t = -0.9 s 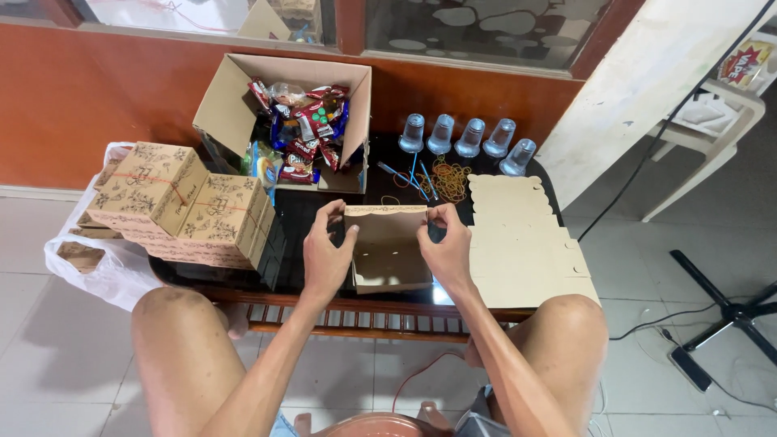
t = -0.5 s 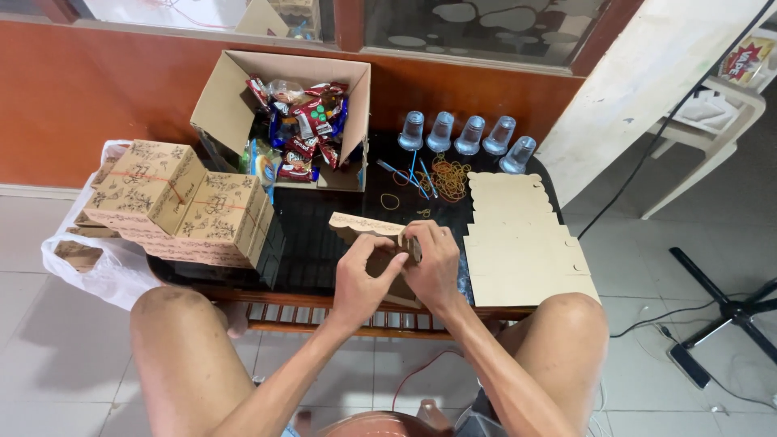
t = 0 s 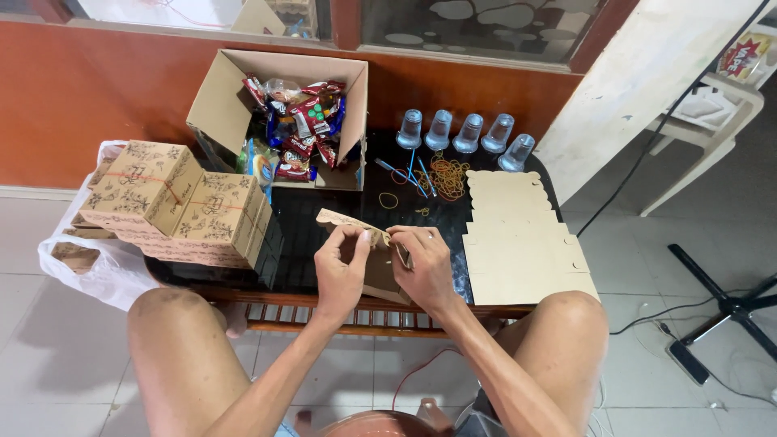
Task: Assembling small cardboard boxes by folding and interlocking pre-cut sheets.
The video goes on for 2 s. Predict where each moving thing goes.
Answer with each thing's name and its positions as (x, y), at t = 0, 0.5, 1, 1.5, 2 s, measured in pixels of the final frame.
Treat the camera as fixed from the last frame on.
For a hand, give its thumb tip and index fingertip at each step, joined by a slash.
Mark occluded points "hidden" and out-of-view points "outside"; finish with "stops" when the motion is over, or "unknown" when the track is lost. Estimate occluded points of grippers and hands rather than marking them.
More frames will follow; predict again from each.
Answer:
left hand: (369, 234)/(373, 239) (378, 239)/(377, 237) stops

